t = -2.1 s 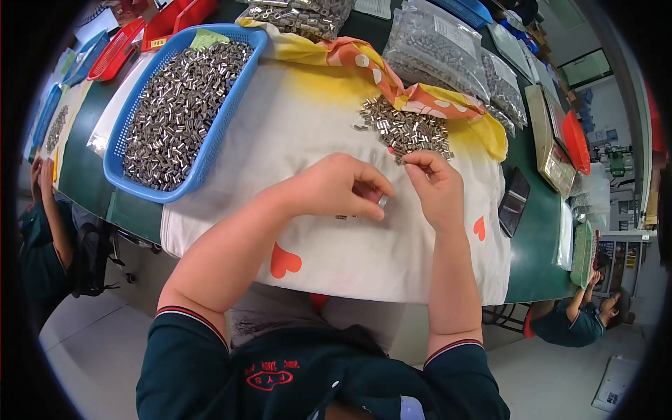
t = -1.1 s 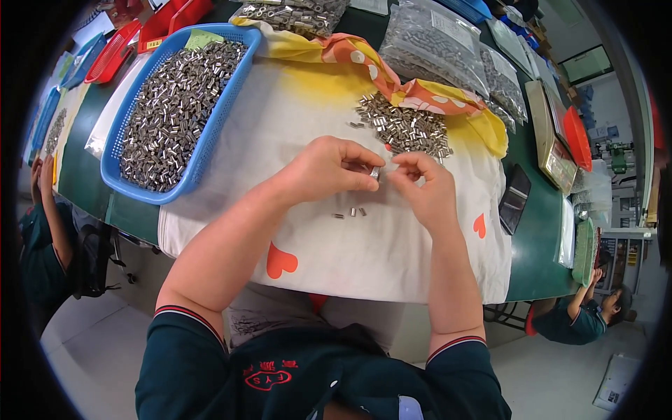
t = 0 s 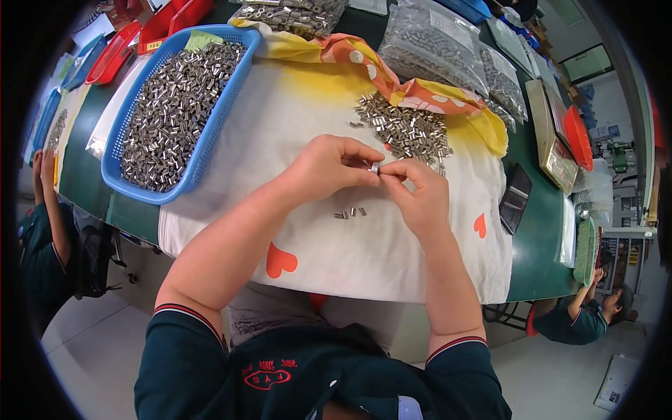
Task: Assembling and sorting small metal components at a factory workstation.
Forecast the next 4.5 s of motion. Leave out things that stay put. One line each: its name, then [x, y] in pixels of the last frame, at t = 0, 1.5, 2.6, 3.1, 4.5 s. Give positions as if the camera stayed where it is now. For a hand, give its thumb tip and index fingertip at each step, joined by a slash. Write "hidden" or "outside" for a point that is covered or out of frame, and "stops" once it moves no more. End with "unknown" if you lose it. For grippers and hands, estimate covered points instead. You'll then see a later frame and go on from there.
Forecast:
small silver metal ring gauge: [375, 168] [374, 167] [351, 185] [288, 177] [340, 212]
left hand: [373, 178]/[376, 159] [371, 179]/[374, 158] [346, 199]/[354, 178] [271, 177]/[276, 160] [337, 228]/[340, 205]
right hand: [387, 177]/[387, 170] [384, 175]/[385, 168] [402, 139]/[400, 136] [386, 144]/[384, 139] [463, 222]/[466, 213]

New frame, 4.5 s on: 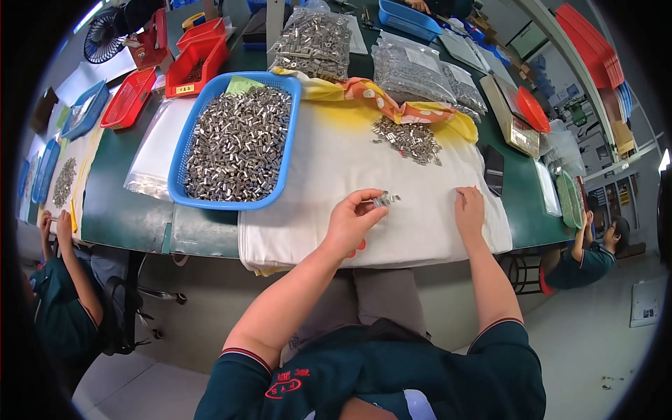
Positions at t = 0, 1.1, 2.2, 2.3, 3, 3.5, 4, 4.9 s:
small silver metal ring gauge: [382, 199] [376, 165] [380, 170] [379, 169] [375, 163] [372, 153] [375, 160] [380, 171]
small metal sleeve: hidden hidden hidden hidden hidden [378, 145] [380, 161] hidden
left hand: [384, 209]/[379, 196] [380, 174]/[374, 156] [381, 178]/[380, 163] [380, 178]/[379, 164] [377, 170]/[374, 159] [374, 159]/[372, 147] [375, 166]/[374, 153] [381, 179]/[380, 167]
right hand: [459, 197]/[459, 190] [372, 148]/[368, 146] [392, 174]/[391, 169] [392, 171]/[390, 167] [392, 167]/[387, 165] [390, 152]/[387, 150] [386, 165]/[384, 160] [403, 152]/[402, 149]

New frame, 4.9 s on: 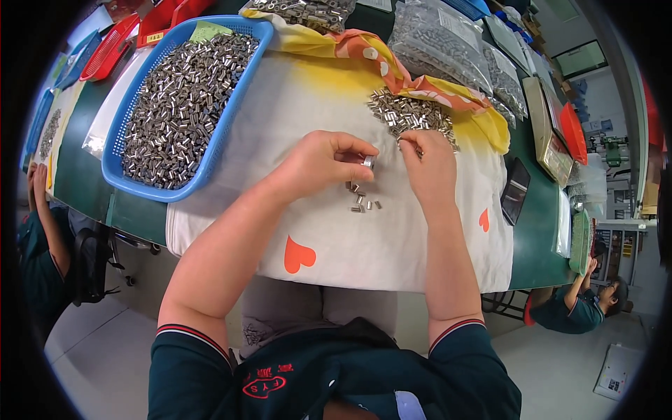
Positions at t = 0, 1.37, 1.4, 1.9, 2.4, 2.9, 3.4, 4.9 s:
small silver metal ring gauge: [369, 163] [373, 160] [371, 159] [364, 160] [369, 160] [364, 160] [365, 156] [365, 148]
left hand: [366, 174]/[371, 156] [366, 168]/[369, 151] [366, 168]/[370, 151] [363, 172]/[368, 154] [366, 169]/[371, 150] [364, 170]/[365, 151] [366, 167]/[368, 150] [362, 158]/[367, 138]
right hand: [408, 142]/[407, 138] [381, 167]/[383, 161] [382, 168]/[383, 161] [410, 162]/[411, 159] [383, 171]/[383, 162] [380, 169]/[382, 167] [379, 166]/[378, 159] [395, 151]/[397, 148]

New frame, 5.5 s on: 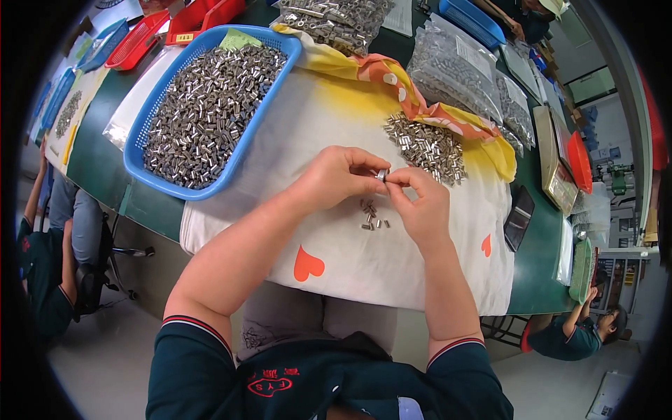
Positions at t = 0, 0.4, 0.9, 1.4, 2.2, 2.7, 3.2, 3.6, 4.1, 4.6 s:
small metal sleeve: hidden hidden hidden [400, 165] [387, 183] hidden hidden hidden hidden hidden
left hand: [381, 187]/[384, 168] [383, 199]/[387, 181] [382, 194]/[387, 177] [380, 185]/[386, 167] [380, 190]/[383, 173] [380, 195]/[384, 177] [380, 184]/[383, 167] [380, 189]/[384, 172] [380, 200]/[384, 182] [380, 187]/[384, 169]
right hand: [391, 185]/[394, 181] [423, 172]/[425, 166] [413, 170]/[416, 166] [405, 176]/[406, 171] [395, 187]/[395, 181] [401, 169]/[404, 162] [394, 184]/[395, 177] [393, 188]/[395, 182] [421, 173]/[422, 170] [404, 185]/[405, 180]

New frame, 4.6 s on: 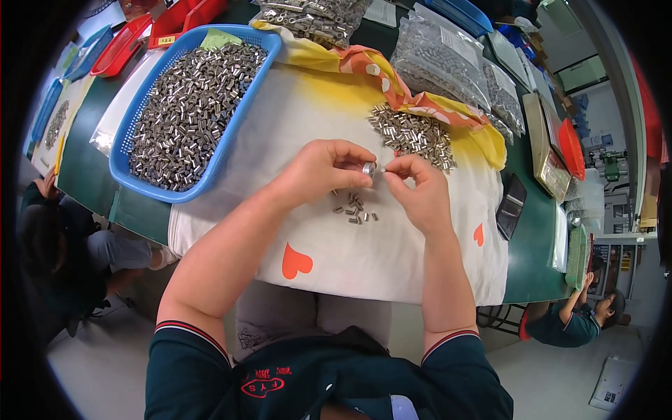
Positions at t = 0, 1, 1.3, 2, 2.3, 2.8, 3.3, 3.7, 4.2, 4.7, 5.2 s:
right hand: [391, 176]/[391, 171] [414, 160]/[414, 157] [401, 165]/[402, 162] [377, 177]/[379, 171] [388, 173]/[388, 168] [383, 140]/[387, 141] [387, 145]/[387, 143] [382, 151]/[383, 148] [378, 180]/[378, 175] [386, 174]/[386, 169] [385, 140]/[385, 138]

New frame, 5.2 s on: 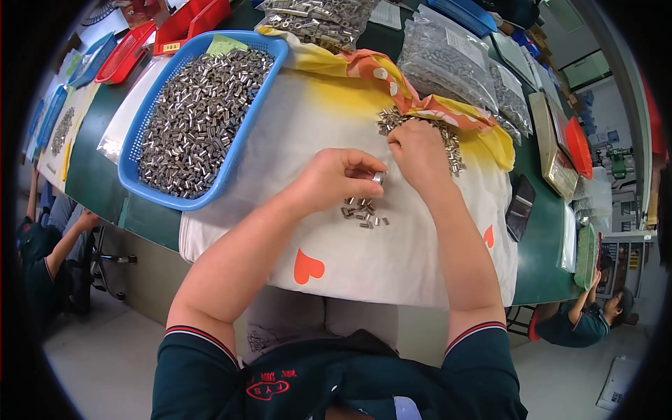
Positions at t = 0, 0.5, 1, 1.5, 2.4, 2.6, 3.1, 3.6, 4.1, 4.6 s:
right hand: [394, 144]/[394, 142] [390, 183]/[390, 176] [390, 188]/[391, 180] [412, 162]/[414, 159] [390, 181]/[393, 178] [389, 182]/[390, 177] [422, 156]/[422, 150] [403, 143]/[404, 140] [391, 179]/[391, 172] [392, 179]/[393, 174]

